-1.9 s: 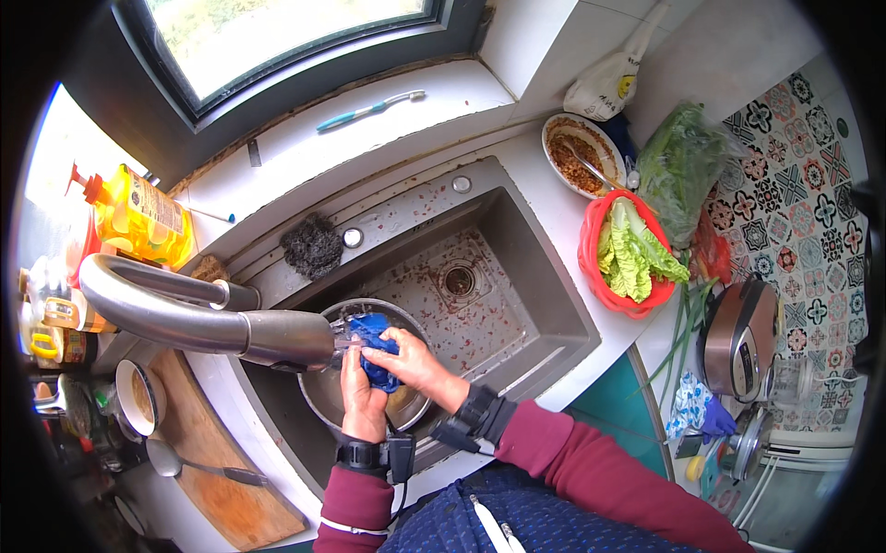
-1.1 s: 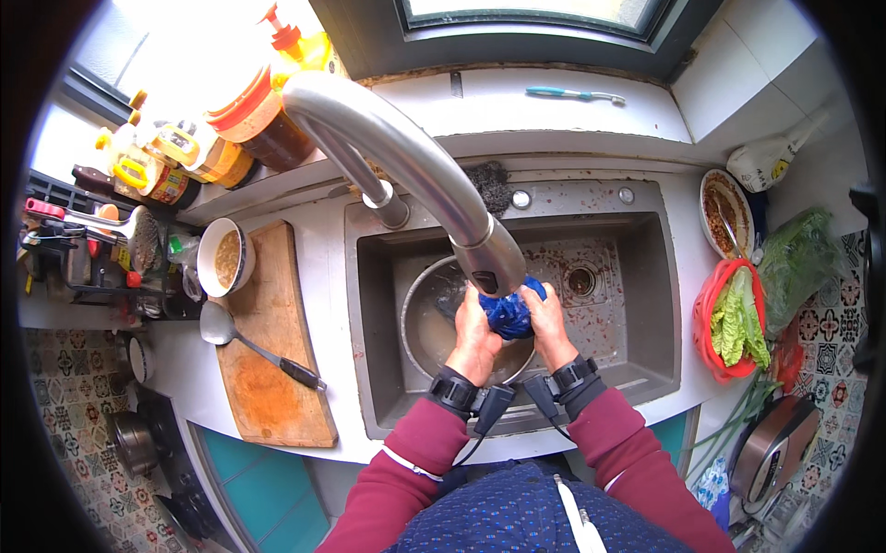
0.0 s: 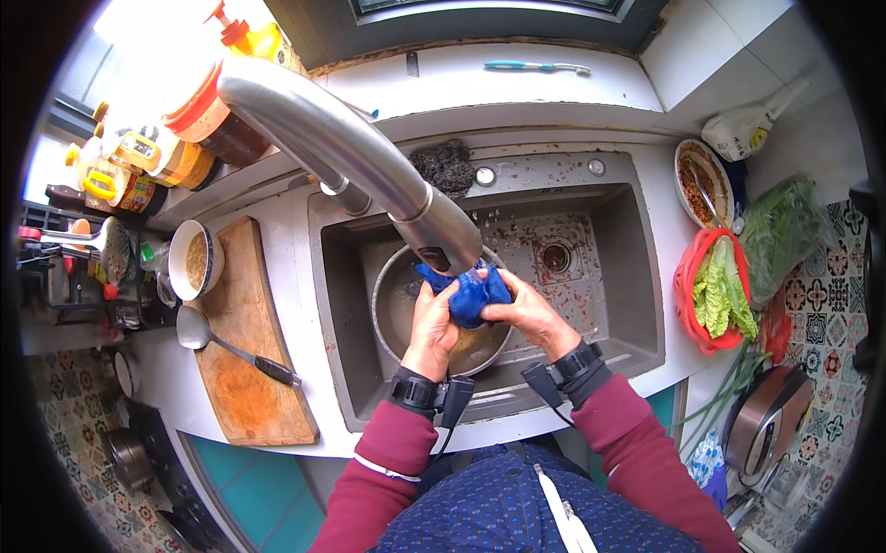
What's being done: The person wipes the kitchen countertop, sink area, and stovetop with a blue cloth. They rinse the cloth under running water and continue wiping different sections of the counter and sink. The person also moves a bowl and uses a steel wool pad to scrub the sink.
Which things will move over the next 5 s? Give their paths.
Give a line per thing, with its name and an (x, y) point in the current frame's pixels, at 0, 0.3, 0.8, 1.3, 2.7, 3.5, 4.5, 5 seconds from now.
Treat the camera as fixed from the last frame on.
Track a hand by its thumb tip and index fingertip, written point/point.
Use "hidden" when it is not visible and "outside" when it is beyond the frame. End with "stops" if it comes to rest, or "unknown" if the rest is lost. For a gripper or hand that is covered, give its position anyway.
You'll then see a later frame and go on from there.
blue cloth: (471, 294) (472, 307) (468, 290) (482, 287) (476, 295) (485, 286) (497, 289) (495, 287)
left hand: (455, 280)/(448, 262) (445, 274)/(447, 261) (450, 281)/(456, 275) (459, 275)/(459, 270) (458, 275)/(467, 274) (456, 278)/(467, 271) (466, 272)/(487, 272) (452, 270)/(465, 263)
right hand: (489, 302)/(484, 274) (470, 292)/(470, 278) (477, 277)/(495, 264) (493, 259)/(482, 263) (480, 275)/(490, 264) (487, 303)/(488, 279) (483, 264)/(491, 255) (495, 269)/(490, 270)

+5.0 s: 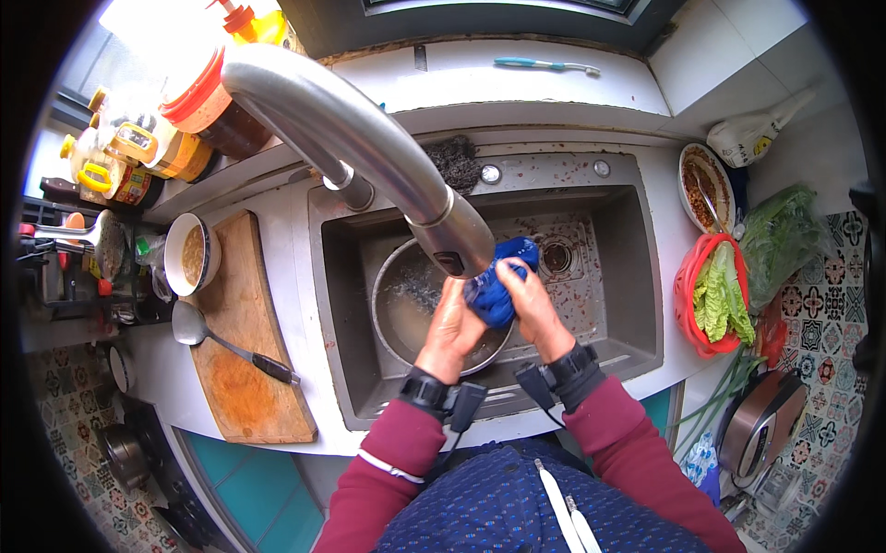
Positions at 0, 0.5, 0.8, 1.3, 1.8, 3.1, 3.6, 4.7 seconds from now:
blue cloth: (498, 286) (480, 302) (479, 297) (519, 293) (528, 302) (472, 314) (476, 309) (481, 362)
left hand: (455, 268)/(468, 261) (451, 262)/(469, 260) (441, 287)/(446, 273) (297, 179)/(296, 175) (420, 294)/(386, 240) (441, 327)/(430, 250) (474, 295)/(456, 280) (498, 355)/(491, 337)
right hand: (499, 268)/(493, 269) (473, 276)/(481, 264) (498, 252)/(489, 259) (537, 265)/(529, 262) (541, 278)/(530, 270) (486, 289)/(458, 320) (471, 338)/(468, 321) (489, 393)/(472, 378)

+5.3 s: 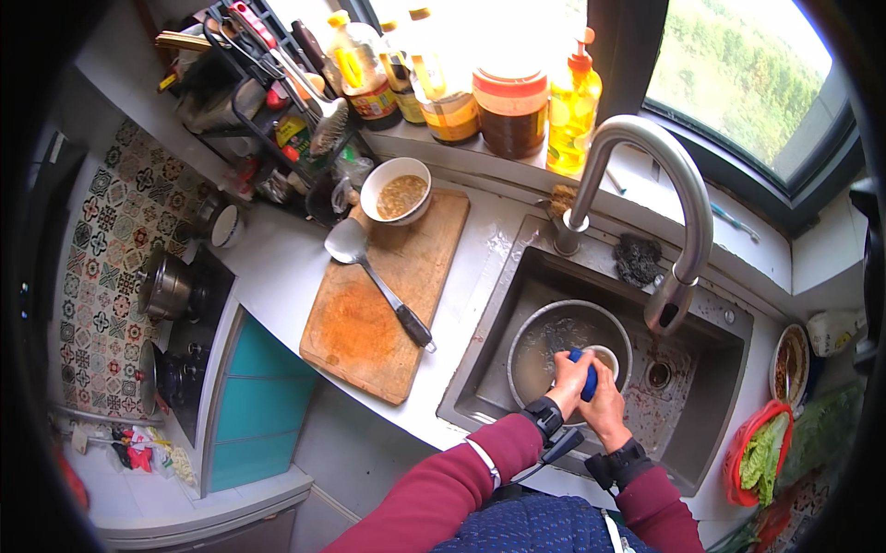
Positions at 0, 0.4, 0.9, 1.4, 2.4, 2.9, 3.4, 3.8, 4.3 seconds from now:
blue cloth: (587, 377) (640, 408) (623, 394) (584, 375) (658, 410) (527, 425) (246, 446) (195, 434) (201, 432)
left hand: (592, 348)/(574, 349) (627, 421)/(653, 403) (642, 365)/(644, 357) (582, 336)/(584, 345) (645, 406)/(661, 353) (510, 406)/(528, 391) (220, 435)/(234, 427) (178, 426)/(181, 430) (205, 425)/(201, 424)
right hand: (576, 393)/(595, 360) (666, 406)/(622, 415) (599, 406)/(604, 385) (566, 386)/(590, 361) (697, 414)/(711, 383) (556, 416)/(541, 399) (447, 439)/(442, 426) (330, 405)/(329, 399) (293, 405)/(297, 402)

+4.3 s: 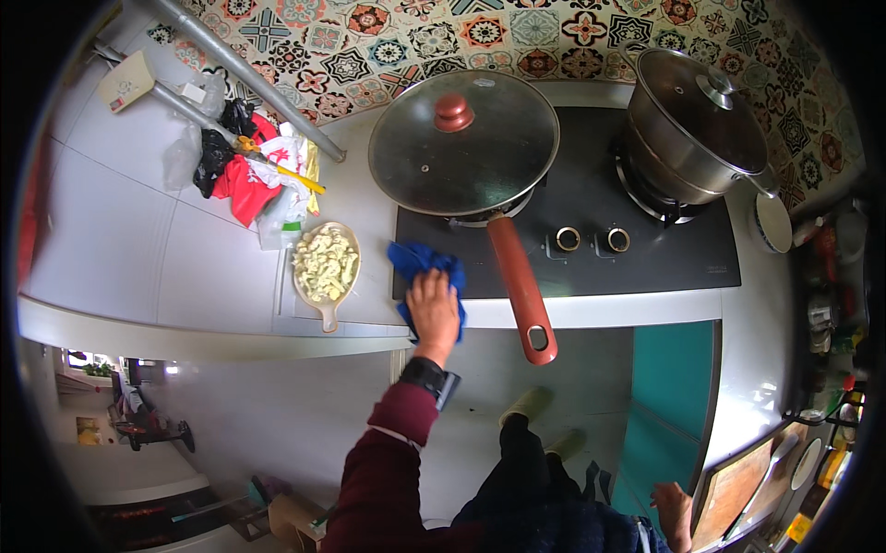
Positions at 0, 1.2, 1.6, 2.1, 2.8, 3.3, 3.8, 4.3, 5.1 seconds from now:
blue cloth: (426, 279) (386, 247) (377, 296) (418, 270) (544, 285) (622, 260) (636, 301) (670, 271) (693, 306)
left hand: (449, 284)/(440, 270) (398, 255)/(394, 235) (389, 302)/(384, 285) (432, 262)/(415, 242) (575, 293)/(577, 271) (645, 252)/(642, 233) (639, 279)/(633, 269) (680, 254)/(675, 236) (697, 319)/(705, 304)
right hand: (657, 496)/(656, 491) (644, 491)/(647, 481) (644, 489)/(647, 480) (640, 496)/(637, 492) (619, 522)/(618, 519) (638, 519)/(638, 514) (681, 501)/(683, 493) (689, 505)/(692, 496) (686, 506)/(687, 500)

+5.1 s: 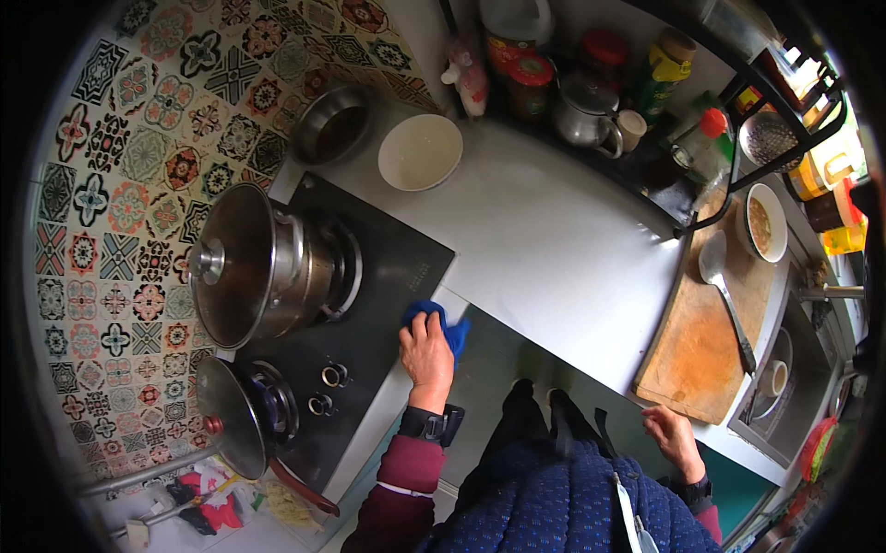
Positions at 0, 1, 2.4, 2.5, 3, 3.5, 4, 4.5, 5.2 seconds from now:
blue cloth: (436, 328) (531, 278) (567, 305) (521, 278) (561, 250) (439, 244) (447, 237) (420, 236) (470, 299)
left hand: (454, 327)/(447, 308) (525, 270)/(516, 263) (562, 304)/(556, 289) (518, 274)/(515, 253) (591, 263)/(603, 249) (443, 231)/(423, 223) (444, 226)/(434, 218) (427, 228)/(412, 212) (470, 282)/(459, 273)
right hand: (646, 425)/(645, 416) (642, 433)/(641, 424) (652, 433)/(650, 426) (655, 435)/(654, 427) (645, 446)/(645, 436) (641, 450)/(641, 440) (643, 437)/(642, 429) (646, 432)/(646, 423) (642, 428)/(642, 418)

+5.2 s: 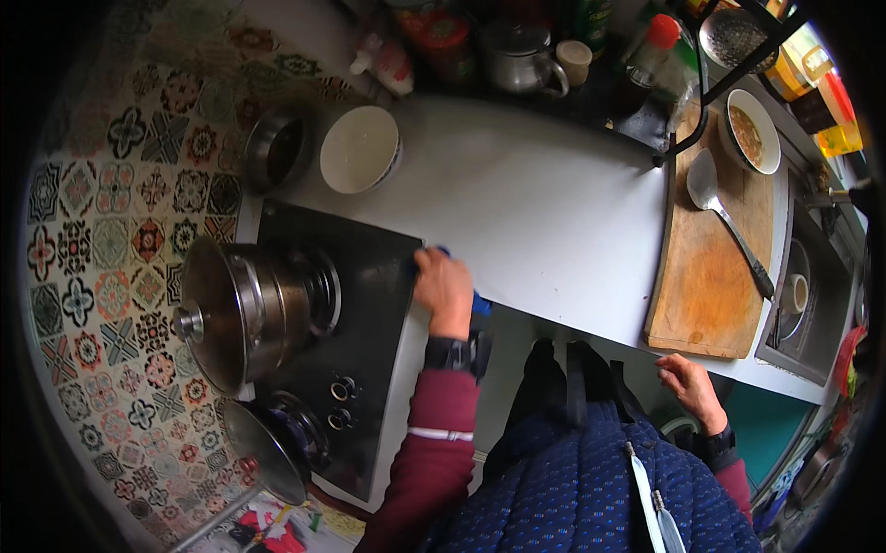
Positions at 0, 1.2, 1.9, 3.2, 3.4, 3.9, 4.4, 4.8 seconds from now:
blue cloth: (454, 281) (473, 218) (510, 184) (468, 254) (547, 284) (600, 332) (658, 367) (715, 356)
wooden cutting board: (713, 246) (713, 246) (713, 246) (695, 240) (695, 237) (698, 237) (696, 242) (699, 233)
left hand: (449, 263)/(436, 257) (474, 196)/(467, 186) (516, 163)/(498, 140) (478, 260)/(492, 228) (559, 301)/(576, 271) (616, 344)/(620, 315) (692, 357)/(697, 334) (728, 369)/(735, 354)
right hand: (663, 377)/(661, 366) (671, 385)/(670, 375) (692, 375)/(691, 366) (736, 339)/(731, 340) (738, 336)/(731, 341) (748, 342)/(741, 344) (743, 350)/(736, 349) (735, 350)/(731, 350)

